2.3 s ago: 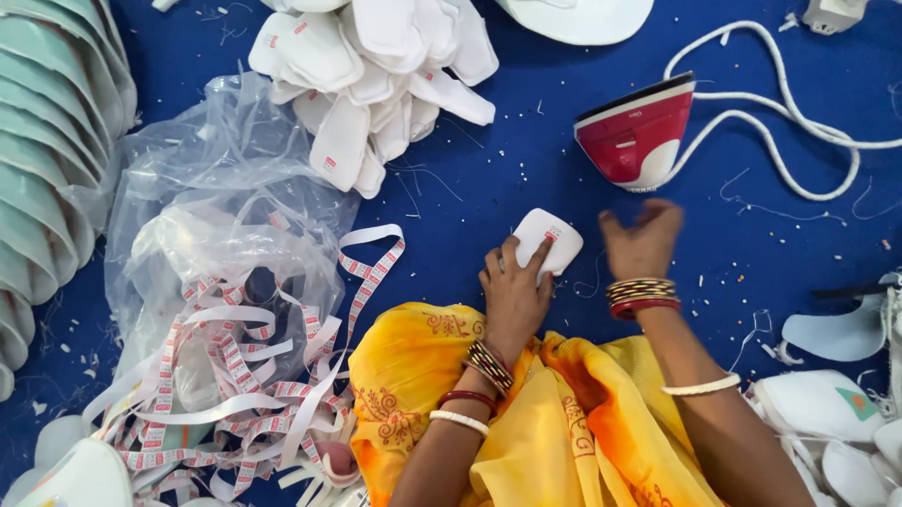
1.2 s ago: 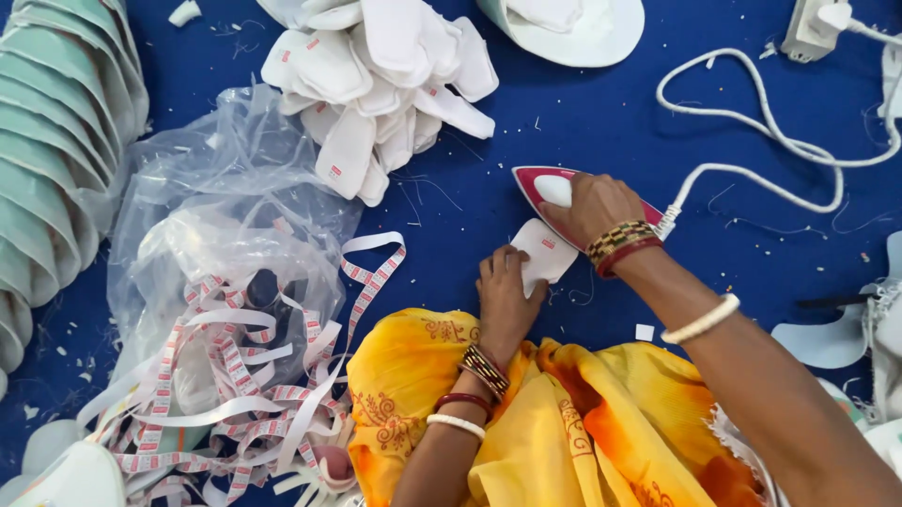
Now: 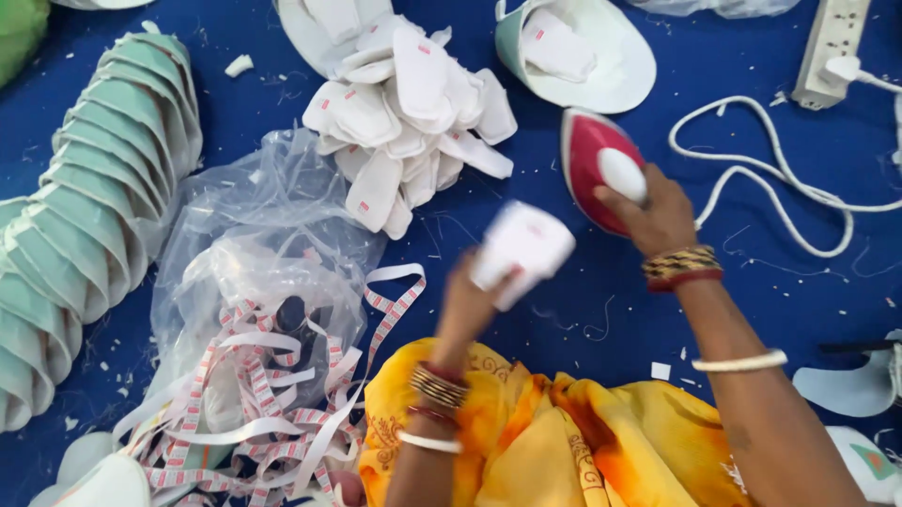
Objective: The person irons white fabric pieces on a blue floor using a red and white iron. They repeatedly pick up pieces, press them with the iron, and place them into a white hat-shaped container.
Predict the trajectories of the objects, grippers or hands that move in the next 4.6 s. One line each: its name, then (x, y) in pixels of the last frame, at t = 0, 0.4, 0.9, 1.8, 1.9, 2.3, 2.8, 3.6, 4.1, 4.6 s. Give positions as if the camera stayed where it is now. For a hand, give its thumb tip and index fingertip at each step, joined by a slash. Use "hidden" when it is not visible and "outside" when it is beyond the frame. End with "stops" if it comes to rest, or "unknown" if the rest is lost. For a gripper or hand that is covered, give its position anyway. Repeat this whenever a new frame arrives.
red and white iron: (603, 172) (674, 217) (670, 221) (670, 221) (670, 221) (670, 221) (670, 221) (655, 200) (624, 261) (592, 258)
white fabric shoe tongue: (520, 252) (428, 73) stops
white fabric shoe tongue: hidden hidden (803, 462) (565, 291) (563, 281) (578, 281) (574, 280) (578, 280) (571, 278) (560, 288)
small red and white label: (660, 370) (660, 370) (660, 370) (634, 348) (631, 346) (585, 283) (586, 274) hidden hidden hidden
left hand: (515, 269)/(486, 245) (436, 195)/(422, 175) (547, 301)/(547, 288) (562, 315)/(540, 290) (560, 313)/(536, 277) (560, 316)/(557, 273) (565, 324)/(584, 274) (565, 321)/(580, 274) (561, 318)/(574, 270) (549, 309)/(552, 296)
right hand: (599, 195)/(631, 184) (662, 249)/(689, 231) (797, 483)/(815, 431) (659, 361)/(667, 357) (641, 344)/(643, 340) (596, 278)/(596, 278) (600, 268)/(606, 268) (648, 224)/(666, 214) (587, 262)/(631, 258) (568, 260)/(598, 246)

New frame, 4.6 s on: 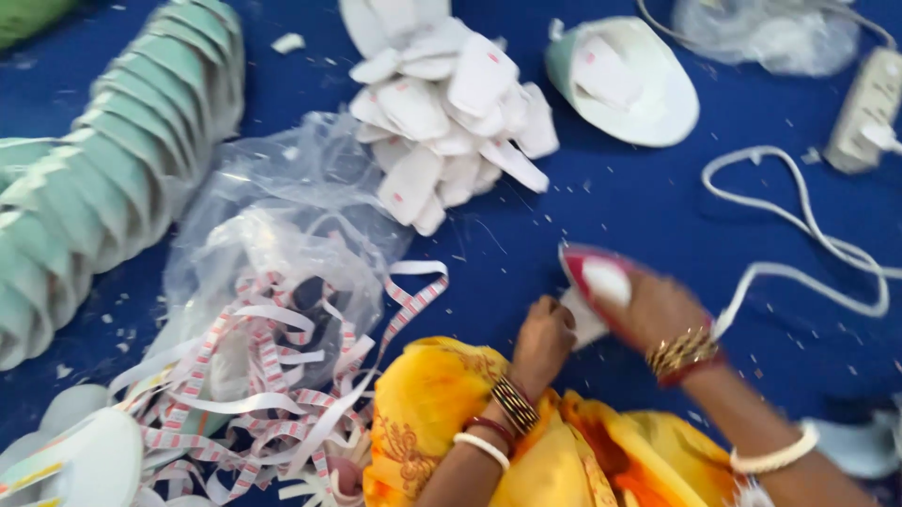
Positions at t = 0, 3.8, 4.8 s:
red and white iron: (620, 292) (720, 238) (720, 238)
left hand: (568, 337)/(573, 324) (343, 386)/(317, 366) (412, 347)/(405, 333)
right hand: (597, 290)/(627, 280) (707, 323)/(743, 309) (636, 409)/(634, 387)

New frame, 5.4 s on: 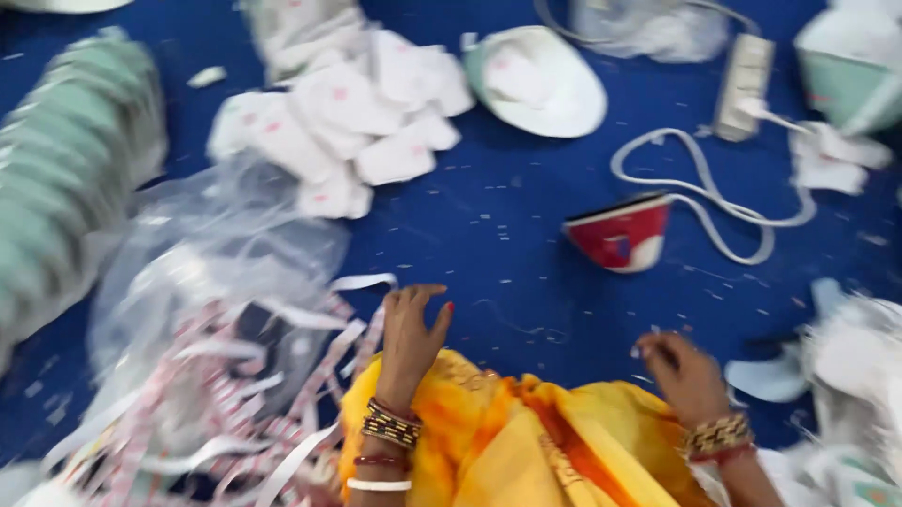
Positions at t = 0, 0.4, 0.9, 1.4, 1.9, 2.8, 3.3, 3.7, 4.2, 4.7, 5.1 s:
white fabric scrap holding small labels: (834, 158) (834, 158) (883, 156) (896, 174) (842, 296) (705, 308) (704, 340) (697, 339) (696, 320) (698, 328) (699, 331)
small red and white label: hidden hidden hidden hidden hidden (863, 212) (863, 212) (799, 250) (729, 292) hidden hidden
left hand: (445, 308)/(440, 289) (488, 285)/(490, 271) (462, 330)/(469, 320) unknown
right hand: (648, 352)/(644, 345) (813, 228)/(821, 217) (895, 186)/outside outside (866, 294)/(859, 291) (709, 333)/(737, 290) (834, 253)/(835, 253) (842, 236)/(852, 236) (735, 306)/(741, 304) (740, 312)/(748, 299) (732, 332)/(735, 319)

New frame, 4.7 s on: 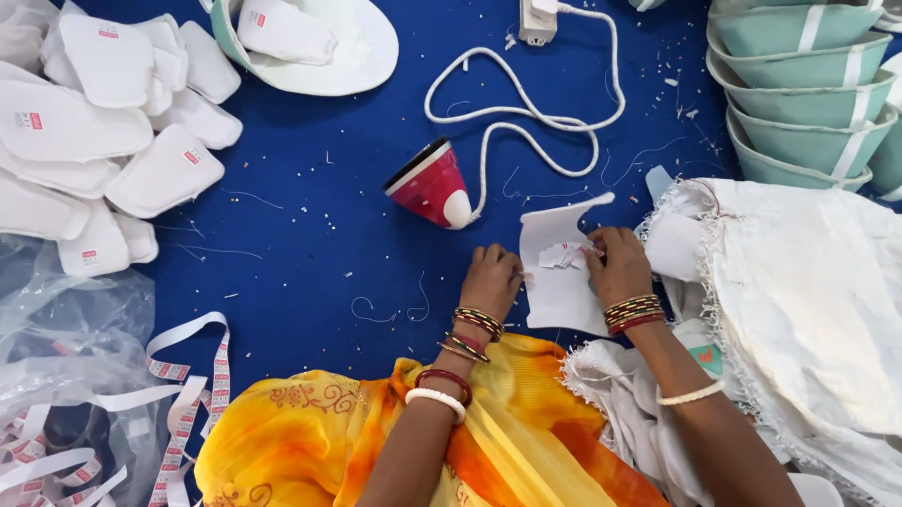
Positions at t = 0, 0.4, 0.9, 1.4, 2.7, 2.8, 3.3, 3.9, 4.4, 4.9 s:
red and white iron: (431, 186) (431, 186) (431, 186) (431, 186) (431, 186) (431, 186) (401, 200) (377, 269) (367, 292) (380, 298)
white fabric shoe tongue: hidden hidden (710, 374) (416, 362) (372, 304) (373, 304) (380, 303) (378, 304) (374, 320) (373, 320)
left hand: (520, 277)/(517, 266) (543, 285)/(537, 256) (442, 361)/(447, 345) (397, 344)/(400, 313) (367, 346)/(363, 306) (366, 346)/(362, 303) (368, 349)/(363, 306) (366, 351)/(357, 313) (369, 348)/(338, 329) (376, 347)/(338, 327)
right hand: (588, 252)/(593, 238) (584, 279)/(584, 263) (717, 405)/(698, 378) (480, 362)/(452, 355) (372, 290)/(375, 280) (380, 288)/(384, 278) (407, 223)/(421, 204) (344, 279)/(381, 256) (335, 302)/(371, 277) (349, 308)/(383, 283)

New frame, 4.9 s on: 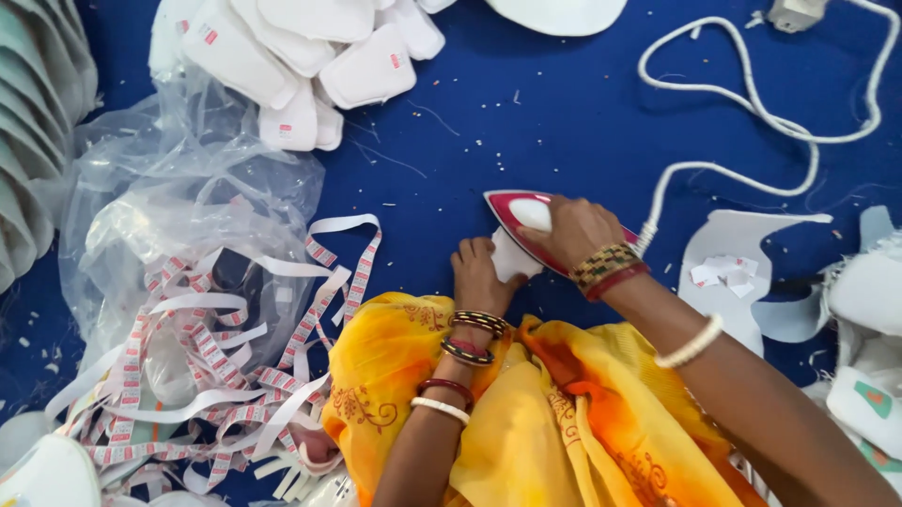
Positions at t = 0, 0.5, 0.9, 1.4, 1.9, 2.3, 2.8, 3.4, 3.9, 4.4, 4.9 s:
red and white iron: (552, 232) (607, 166) (644, 204) stops
white fabric shoe tongue: (513, 255) (509, 252) (574, 301) (795, 150) (728, 22) stops
white fabric shoe tongue: hidden hidden hidden hidden hidden hidden (630, 331) (527, 254) (532, 252) (527, 249) (531, 245)
white shoe tongue with green logo: hidden hidden hidden hidden hidden hidden (823, 380) (701, 375) stops
small red and white label: (525, 231) (523, 231) (603, 291) (662, 162) (725, 24) stops
small red and white label: hidden hidden hidden hidden hidden hidden hidden hidden (658, 301) (537, 240) hidden
left hand: (522, 279)/(494, 249) (521, 270)/(496, 248) (578, 319)/(575, 295) (556, 288)/(558, 267) (553, 288)/(554, 271) (554, 290)/(554, 272) (577, 306)/(579, 279) (528, 279)/(505, 242) (539, 284)/(530, 253) (535, 282)/(528, 250) (534, 276)/(536, 240)
right hand: (521, 232)/(555, 218) (603, 204)/(628, 188) (626, 281)/(679, 261) (857, 165)/(896, 147) (822, 305)/(832, 294) (830, 428)/(901, 379) (699, 329)/(707, 292) (726, 275)/(733, 276) (668, 290)/(660, 286) (541, 237)/(534, 231) (550, 250)/(553, 241)

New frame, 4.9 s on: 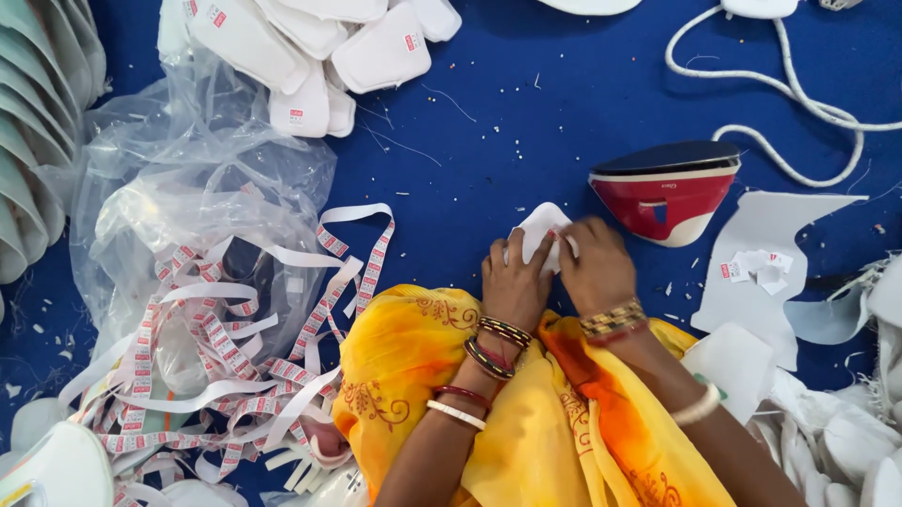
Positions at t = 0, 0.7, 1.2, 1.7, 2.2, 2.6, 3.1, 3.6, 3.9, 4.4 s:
red and white iron: (667, 193) (622, 194) (598, 220) (607, 214) (573, 215) (586, 239) (619, 96) (645, 153) stops
white fabric shoe tongue: (544, 235) (545, 236) (546, 241) (545, 241) (539, 249) (534, 252) (509, 228) outside (849, 41) (849, 41)
small red and white label: hidden hidden hidden (555, 233) (546, 225) (540, 220) (535, 215) outside (888, 27) (888, 27)
left hand: (547, 270)/(549, 233) (544, 273)/(548, 233) (546, 274)/(548, 233) (547, 278)/(525, 239) (549, 276)/(519, 237) (548, 277)/(517, 240) (507, 228)/(488, 210) outside (525, 146)/(527, 127) (551, 276)/(554, 252)
right hand: (564, 243)/(568, 234) (601, 189)/(636, 182) (555, 218)/(599, 216) (559, 219)/(603, 207) (534, 213)/(570, 204) (544, 239)/(580, 228) (606, 141)/(632, 123) (641, 209)/(676, 182) (860, 296)/(880, 265) (881, 297)/outside

